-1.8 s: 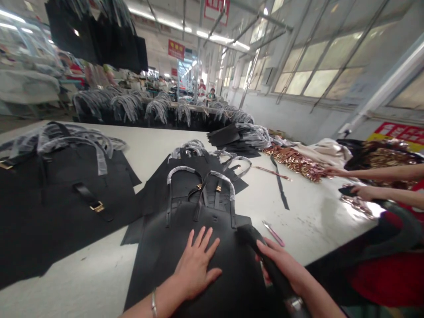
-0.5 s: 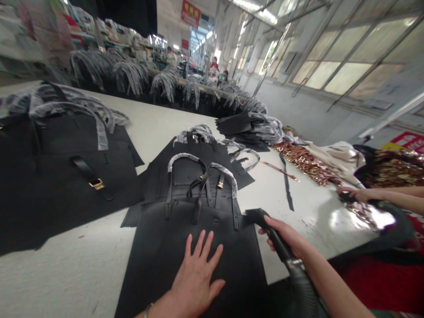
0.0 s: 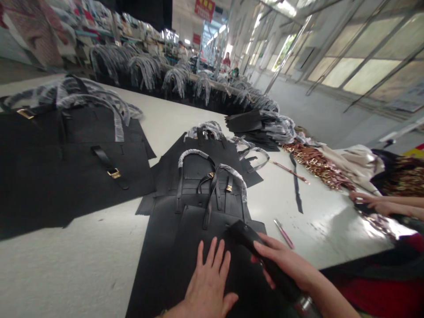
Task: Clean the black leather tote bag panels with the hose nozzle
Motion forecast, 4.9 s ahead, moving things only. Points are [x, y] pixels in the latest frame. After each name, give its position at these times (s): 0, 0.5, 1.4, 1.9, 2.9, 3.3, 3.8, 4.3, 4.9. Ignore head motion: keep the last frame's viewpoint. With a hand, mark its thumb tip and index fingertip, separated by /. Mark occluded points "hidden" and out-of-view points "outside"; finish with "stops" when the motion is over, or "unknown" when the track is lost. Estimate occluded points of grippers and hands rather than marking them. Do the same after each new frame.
black hose nozzle: [255, 246] [251, 249] [202, 220] [197, 217] [203, 212] [210, 201] [228, 220] [245, 237] [243, 235]
black leather tote panel with handle and buckle: [215, 263] [215, 263] [215, 263] [215, 263] [215, 263] [215, 263] [214, 249] [208, 249] [208, 249]
left hand: [237, 296]/[233, 253] [241, 302]/[233, 256] [224, 279]/[227, 256] [224, 278]/[225, 254] [224, 277]/[225, 254] [225, 277]/[227, 256] [214, 191]/[213, 184] [212, 172]/[211, 181] [227, 190]/[232, 188]
right hand: [253, 241]/[248, 237] [247, 243]/[242, 241] [195, 218]/[196, 217] [190, 215]/[193, 217] [194, 209]/[194, 206] [204, 198]/[208, 187] unknown

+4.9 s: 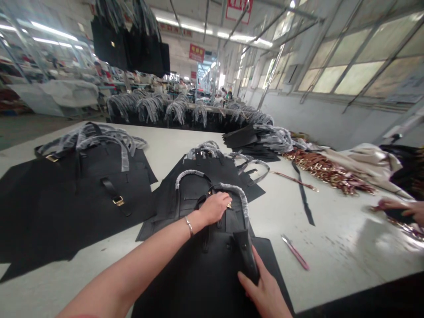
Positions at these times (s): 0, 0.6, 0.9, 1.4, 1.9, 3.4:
black hose nozzle: [246, 256] [246, 256] [245, 256] [243, 273] [244, 270] outside
black leather tote panel with handle and buckle: [212, 276] [216, 274] [212, 280] [210, 304] outside [205, 292]
left hand: [224, 207]/[229, 204] [222, 208]/[224, 209] [214, 223]/[217, 228] [219, 250]/[220, 248] [221, 266]/[223, 260] [202, 247]/[197, 237]
right hand: [243, 270]/[252, 246] [244, 269]/[252, 246] [242, 270]/[252, 247] [242, 301]/[243, 259] [239, 293]/[240, 259] outside/[315, 311]

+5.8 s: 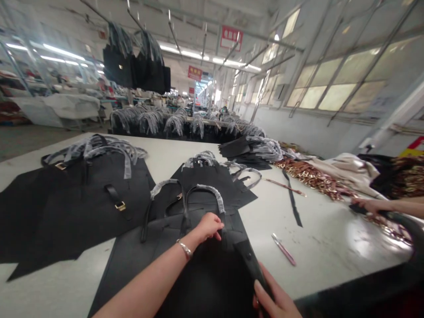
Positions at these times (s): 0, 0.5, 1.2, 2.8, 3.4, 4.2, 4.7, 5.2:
black hose nozzle: [252, 267] [245, 263] [246, 270] [327, 309] [265, 288] [288, 278] [262, 253] [233, 257]
black leather tote panel with handle and buckle: [202, 274] [206, 290] [206, 295] [213, 280] [210, 295] [210, 291] stops
left hand: [224, 227]/[222, 231] [233, 238]/[230, 242] [232, 239]/[230, 243] [206, 208]/[204, 211] [227, 281]/[232, 267] [227, 279]/[229, 258] [225, 277]/[229, 256] [218, 282]/[222, 271]
right hand: [254, 279]/[253, 263] [248, 268]/[246, 254] [246, 271]/[244, 258] outside/[336, 310] [262, 280]/[255, 276] [283, 267]/[282, 274] [261, 250]/[258, 247] [232, 252]/[228, 252]

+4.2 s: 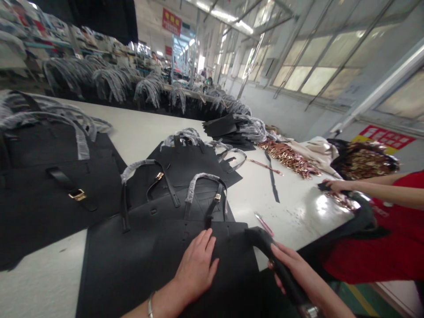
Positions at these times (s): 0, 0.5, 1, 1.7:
black hose nozzle: [270, 251] [249, 233] [221, 240] [209, 237]
left hand: [213, 258]/[215, 238] [212, 256]/[215, 236] [204, 263]/[209, 252] [202, 269]/[199, 274]
right hand: [267, 243]/[265, 248] [249, 231]/[244, 227] [220, 236]/[215, 235] [209, 237]/[206, 228]

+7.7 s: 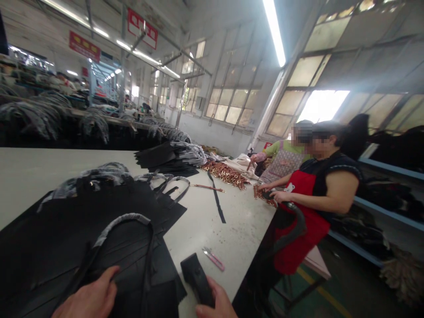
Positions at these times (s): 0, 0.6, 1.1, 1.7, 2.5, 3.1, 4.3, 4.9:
black hose nozzle: [197, 281] [197, 291] [171, 305] [180, 278] [176, 263] [189, 278] [202, 293] outside
black leather tote panel with handle and buckle: [123, 305] outside outside stops
left hand: [113, 279]/[117, 272] outside/[144, 313] outside outside/[147, 315] outside outside outside outside
right hand: [199, 312]/[194, 275] [192, 310]/[196, 285] [165, 306]/[174, 310] [170, 282]/[177, 279] [167, 266]/[174, 264] [184, 279]/[190, 278] [198, 294]/[201, 292] outside

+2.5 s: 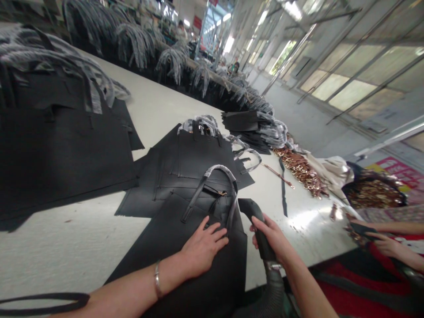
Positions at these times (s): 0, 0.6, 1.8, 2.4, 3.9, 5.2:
black hose nozzle: [257, 221] [262, 238] [271, 256] [229, 247] [177, 203] [177, 207]
black leather tote panel with handle and buckle: [189, 262] [189, 262] [189, 262] [189, 262] [181, 248] [179, 247]
left hand: [219, 250]/[231, 241] [218, 249]/[230, 242] [219, 249]/[230, 242] [201, 259]/[208, 252] [206, 262]/[202, 255] [204, 260]/[204, 254]
right hand: [252, 218]/[252, 220] [261, 236]/[261, 238] [270, 255]/[267, 254] [228, 259]/[223, 240] [172, 208]/[172, 203] [168, 210]/[168, 202]

